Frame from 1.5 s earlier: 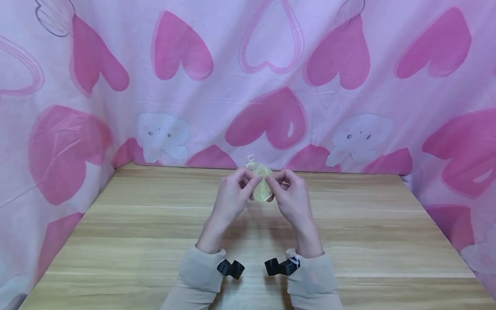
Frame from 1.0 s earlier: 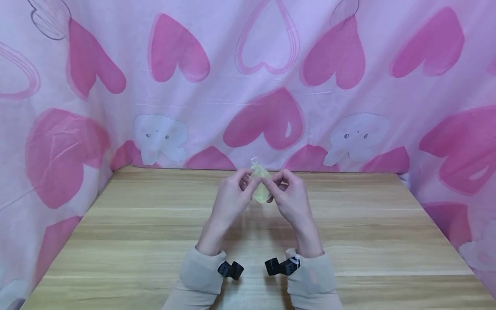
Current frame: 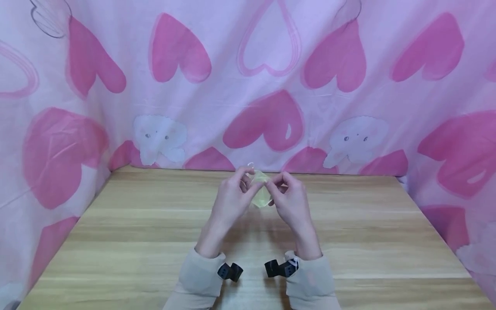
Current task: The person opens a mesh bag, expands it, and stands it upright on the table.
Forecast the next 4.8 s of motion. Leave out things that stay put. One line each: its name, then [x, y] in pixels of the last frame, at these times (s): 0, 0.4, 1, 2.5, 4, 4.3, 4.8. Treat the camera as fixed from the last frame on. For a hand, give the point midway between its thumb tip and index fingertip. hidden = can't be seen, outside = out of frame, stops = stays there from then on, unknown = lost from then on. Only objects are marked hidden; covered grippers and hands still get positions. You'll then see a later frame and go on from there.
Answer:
pale yellow mesh bag: [260, 188] [259, 195] [259, 194] [261, 169] [261, 169] [261, 170] [257, 170]
left hand: [261, 180] [259, 184] [256, 181] [268, 187] [255, 190] [254, 191] [251, 188]

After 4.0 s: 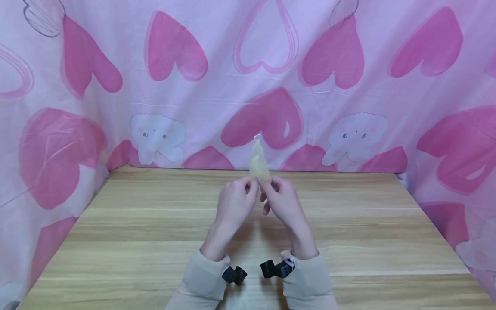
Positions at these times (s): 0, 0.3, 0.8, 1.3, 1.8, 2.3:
right hand: [260, 186] [267, 189] [262, 181] [263, 184] [261, 186] [266, 176]

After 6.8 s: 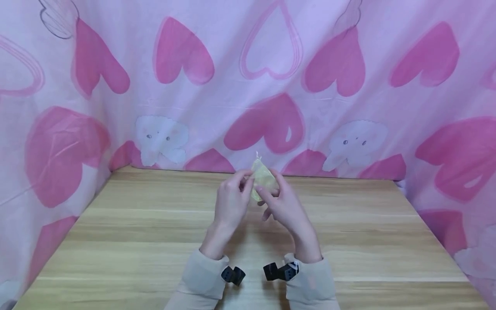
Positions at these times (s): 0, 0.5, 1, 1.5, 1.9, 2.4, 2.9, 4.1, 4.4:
right hand: [263, 177] [268, 176] [272, 175] [273, 177] [278, 178] [269, 180] [270, 181] [269, 176] [272, 177]

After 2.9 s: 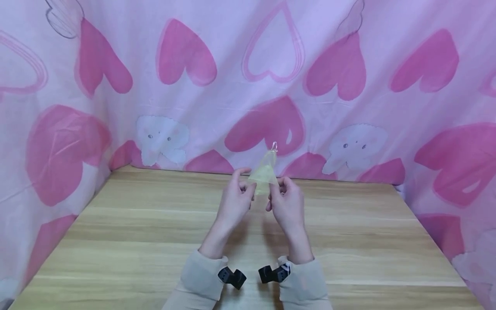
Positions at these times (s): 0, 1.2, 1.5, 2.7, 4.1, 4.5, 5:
pale yellow mesh bag: [264, 174] [265, 175] [266, 175] [264, 178] [266, 193] [266, 194] [264, 199]
left hand: [255, 176] [257, 177] [259, 177] [260, 177] [259, 186] stops
right hand: [270, 183] [269, 177] [273, 179] [269, 188] [277, 194] [279, 192] [271, 192]

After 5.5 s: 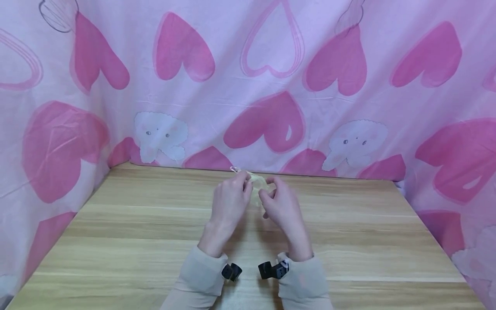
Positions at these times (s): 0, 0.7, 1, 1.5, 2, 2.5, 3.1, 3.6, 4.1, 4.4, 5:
pale yellow mesh bag: [257, 187] [266, 193] [264, 193] [262, 184] [265, 183] [266, 186] [263, 188] [269, 180] [263, 184] [263, 184] [260, 191]
left hand: [249, 182] [260, 192] [259, 192] [257, 186] [263, 185] [262, 184] [258, 185] [262, 186] [256, 185] [259, 183] [255, 181]
right hand: [264, 187] [276, 187] [273, 186] [265, 185] [274, 182] [275, 181] [271, 178] [277, 175] [273, 182] [275, 183] [274, 186]

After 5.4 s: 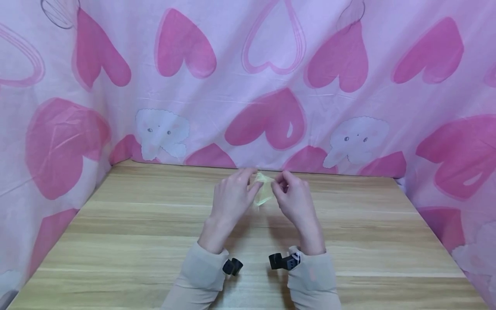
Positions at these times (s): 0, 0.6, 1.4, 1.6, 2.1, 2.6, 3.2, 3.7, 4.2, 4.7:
pale yellow mesh bag: [263, 189] [262, 195] [257, 192] [256, 189] [262, 184] [264, 177] [262, 174] [264, 175] [266, 172] [265, 167]
left hand: [260, 179] [256, 186] [253, 184] [250, 182] [259, 180] [259, 176] [253, 172] [259, 173] [257, 169] [263, 181]
right hand: [275, 184] [274, 190] [266, 191] [263, 189] [264, 183] [267, 180] [272, 182] [270, 184] [274, 180] [271, 178]

